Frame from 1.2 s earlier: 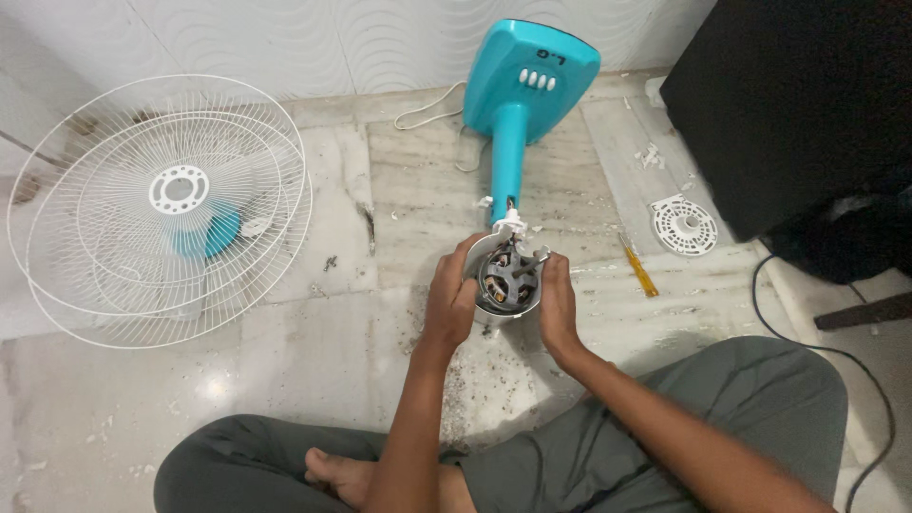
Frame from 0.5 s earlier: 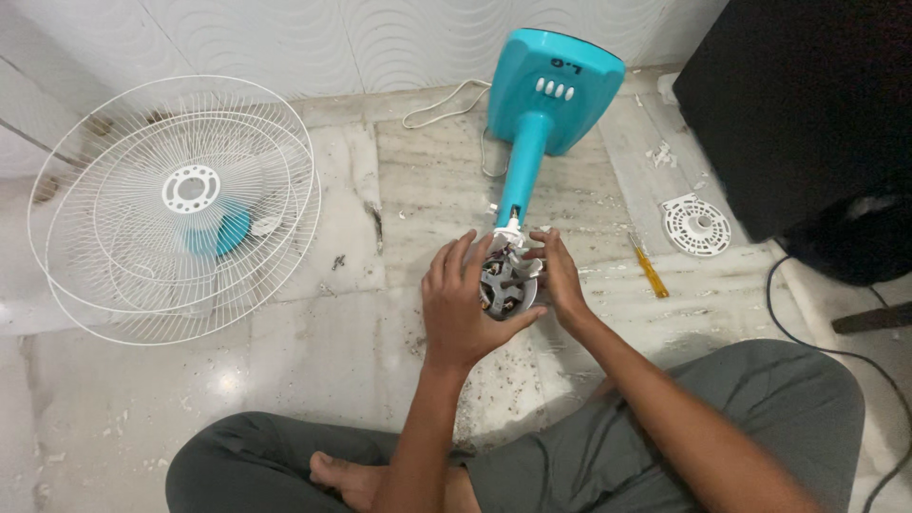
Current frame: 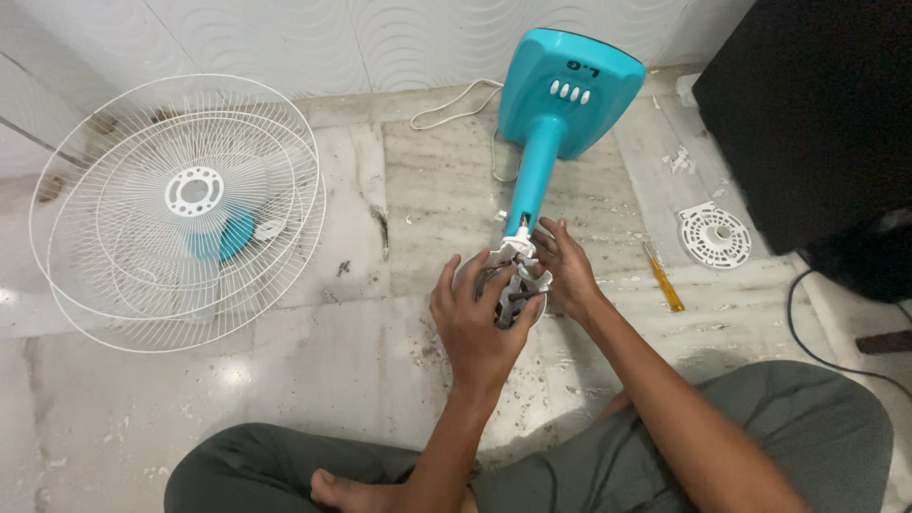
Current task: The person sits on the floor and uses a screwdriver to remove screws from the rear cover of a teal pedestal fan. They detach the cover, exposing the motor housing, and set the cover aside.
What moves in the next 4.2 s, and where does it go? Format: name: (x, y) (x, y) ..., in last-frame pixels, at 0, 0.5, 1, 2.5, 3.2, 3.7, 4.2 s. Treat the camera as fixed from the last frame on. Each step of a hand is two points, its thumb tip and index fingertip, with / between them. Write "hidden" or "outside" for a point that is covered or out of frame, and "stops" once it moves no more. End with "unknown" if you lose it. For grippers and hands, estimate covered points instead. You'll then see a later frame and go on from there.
teal fan base with stand: (550, 128) (550, 129) (602, 155) (604, 212) (609, 218) (634, 213) (641, 205)
fan motor in white housing: (513, 288) (495, 283) (479, 275) (399, 257) (398, 255) (401, 256) (408, 253)
left hand: (537, 302)/(511, 271) (520, 286)/(509, 276) (481, 274)/(473, 259) (401, 249)/(398, 237) (402, 250)/(400, 240) (395, 250)/(395, 241) (422, 249)/(416, 239)
right hand: (562, 219)/(536, 218) (530, 224)/(504, 229) (542, 231)/(523, 228) (538, 235)/(522, 235) (546, 230)/(528, 240) (577, 215)/(559, 224) (582, 225)/(565, 230)

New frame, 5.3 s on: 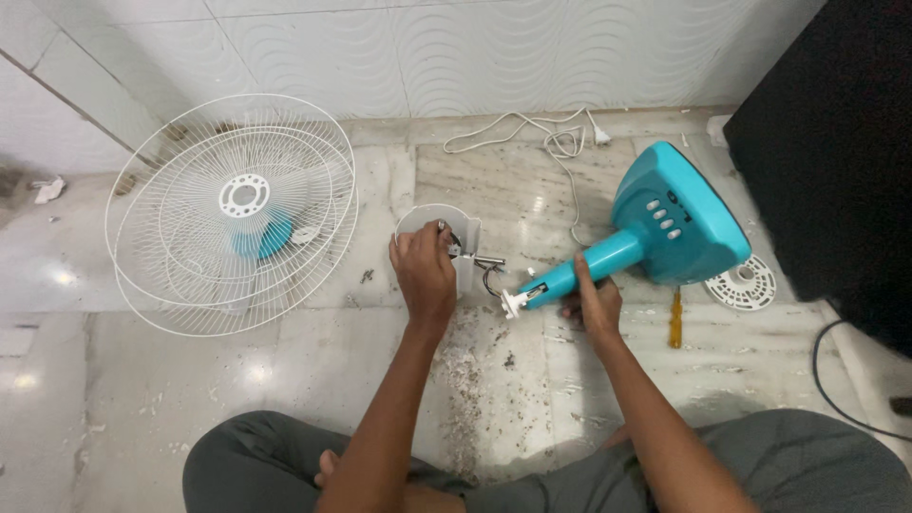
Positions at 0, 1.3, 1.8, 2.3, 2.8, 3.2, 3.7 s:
teal fan base with stand: (636, 241) (621, 226) (625, 227) (607, 233) (603, 227) stops
fan motor in white housing: (439, 245) (425, 166) stops
left hand: (444, 235)/(440, 225) (442, 183)/(418, 154) (469, 281)/(454, 256) (470, 291)/(460, 271) (465, 285)/(450, 265) (488, 277)/(475, 251) (505, 206)/(489, 210)
right hand: (578, 256)/(575, 280) (559, 265)/(562, 276) (636, 228)/(683, 207) (623, 270)/(670, 253) (605, 308)/(647, 290) (606, 286)/(649, 269) (615, 227)/(658, 185)

